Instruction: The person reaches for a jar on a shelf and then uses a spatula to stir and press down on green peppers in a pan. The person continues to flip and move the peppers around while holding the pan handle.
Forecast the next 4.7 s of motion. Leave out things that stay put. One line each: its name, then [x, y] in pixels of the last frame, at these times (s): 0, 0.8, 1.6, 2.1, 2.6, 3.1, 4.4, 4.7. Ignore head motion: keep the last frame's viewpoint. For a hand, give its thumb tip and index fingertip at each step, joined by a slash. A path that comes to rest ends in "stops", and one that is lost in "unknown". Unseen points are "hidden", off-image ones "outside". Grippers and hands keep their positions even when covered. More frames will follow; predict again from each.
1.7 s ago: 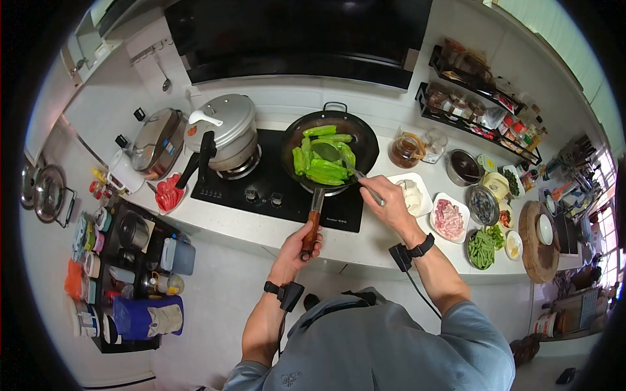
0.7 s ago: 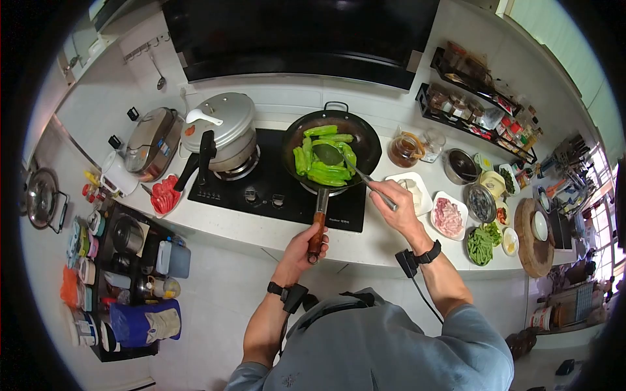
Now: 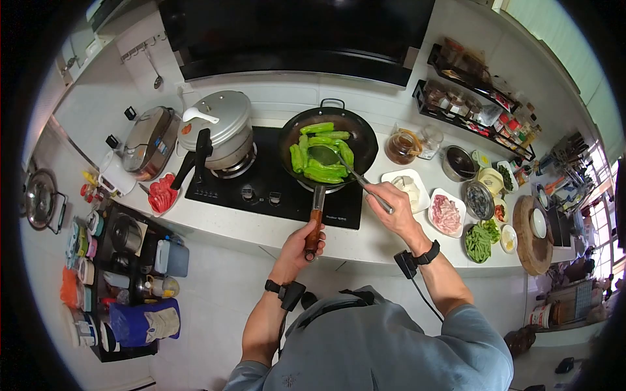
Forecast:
metal spatula: [352, 173] [351, 176] [366, 175] [358, 177] [353, 174] [339, 165] [345, 150] [350, 150]
right hand: [370, 197]/[368, 187] [369, 199]/[367, 188] [386, 200]/[383, 190] [376, 199]/[373, 188] [371, 197]/[368, 187] [351, 189]/[348, 179] [352, 172]/[350, 163] [357, 175]/[354, 166]

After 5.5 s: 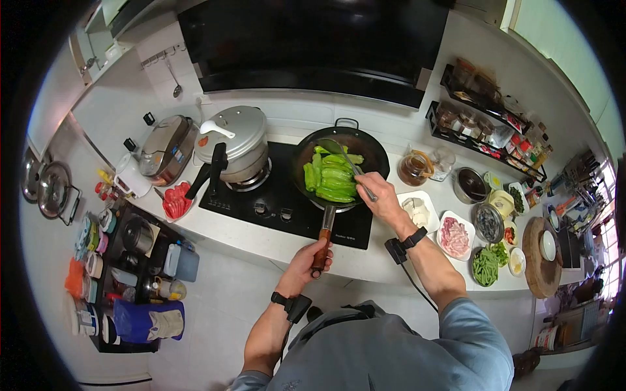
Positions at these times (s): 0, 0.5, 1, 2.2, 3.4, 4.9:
metal spatula: [353, 166] [351, 171] [348, 173] [349, 176] [364, 179] [369, 200]
pile of green peppers: [332, 174] [333, 173] [333, 173] [333, 175] [340, 175] [346, 173]
right hand: [360, 187]/[359, 178] [358, 193]/[355, 185] [357, 193]/[356, 184] [362, 191]/[360, 183] [377, 195]/[377, 186] [382, 220]/[380, 211]

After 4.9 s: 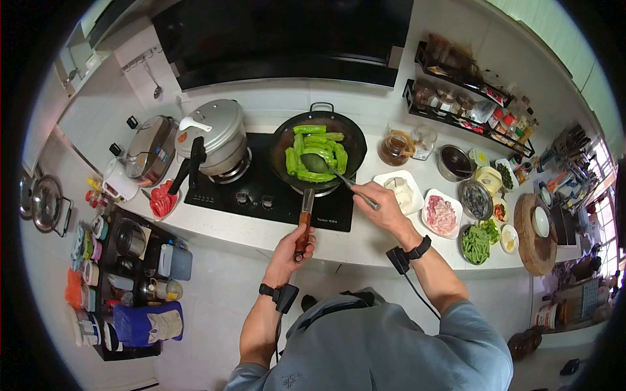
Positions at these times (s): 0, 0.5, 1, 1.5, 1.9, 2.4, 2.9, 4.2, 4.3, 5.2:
metal spatula: [341, 179] [344, 179] [340, 181] [329, 192] [335, 185] [330, 184] [328, 191] [344, 176] [343, 179] [361, 170]
right hand: [356, 198]/[353, 189] [361, 198]/[359, 189] [357, 200]/[355, 190] [348, 214]/[344, 204] [351, 211]/[348, 201] [347, 212]/[343, 202] [345, 215]/[340, 207] [359, 202]/[356, 193] [358, 203]/[355, 195] [388, 161]/[384, 170]

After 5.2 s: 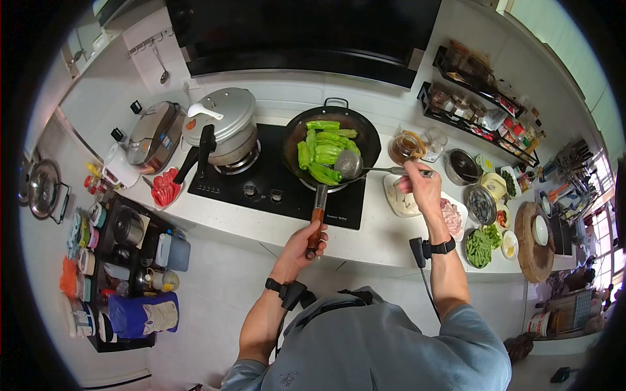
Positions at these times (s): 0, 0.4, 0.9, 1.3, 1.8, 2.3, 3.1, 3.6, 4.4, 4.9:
metal spatula: [381, 169] [373, 158] [354, 162] [372, 171] [357, 175] [365, 172] [361, 167] [360, 159] [368, 180] [364, 175]
right hand: [409, 162]/[404, 170] [409, 147]/[401, 157] [369, 173]/[370, 167] [389, 181]/[390, 177] [369, 196]/[370, 188] [373, 199]/[372, 192] [376, 186]/[377, 175] [376, 184]/[378, 173] [384, 203]/[384, 192] [377, 199]/[379, 188]

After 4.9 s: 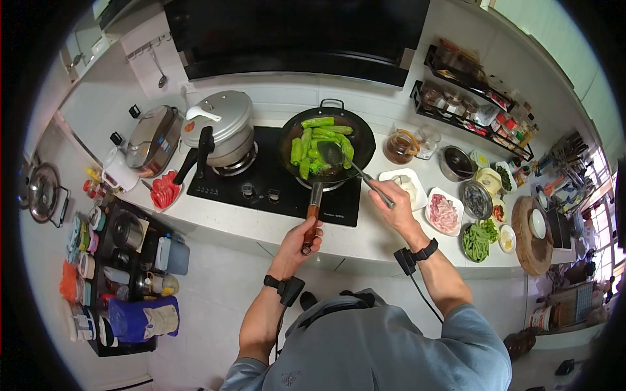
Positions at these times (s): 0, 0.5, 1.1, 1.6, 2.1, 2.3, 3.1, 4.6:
metal spatula: [358, 170] [356, 171] [351, 166] [365, 170] [356, 171] [355, 168] [352, 173] [343, 166]
right hand: [371, 193]/[372, 182] [377, 184]/[375, 178] [370, 185]/[370, 175] [378, 188]/[376, 179] [370, 192]/[369, 182] [367, 195]/[365, 185] [363, 202]/[358, 191] [350, 194]/[347, 183]

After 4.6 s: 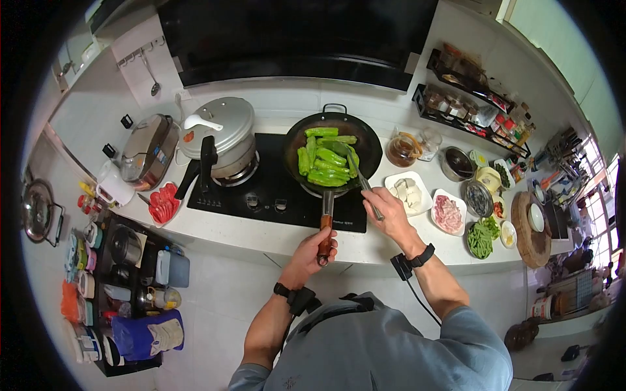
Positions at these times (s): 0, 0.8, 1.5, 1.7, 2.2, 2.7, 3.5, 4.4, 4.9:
metal spatula: [360, 176] [354, 181] [374, 172] [376, 172] [382, 173] [370, 174] [332, 166] [357, 171] [363, 169]
right hand: [367, 204]/[365, 194] [363, 208]/[358, 197] [381, 202]/[381, 192] [384, 201]/[383, 192] [390, 201]/[390, 193] [381, 203]/[382, 192] [350, 182]/[349, 177] [364, 196]/[366, 187] [372, 193]/[371, 183]

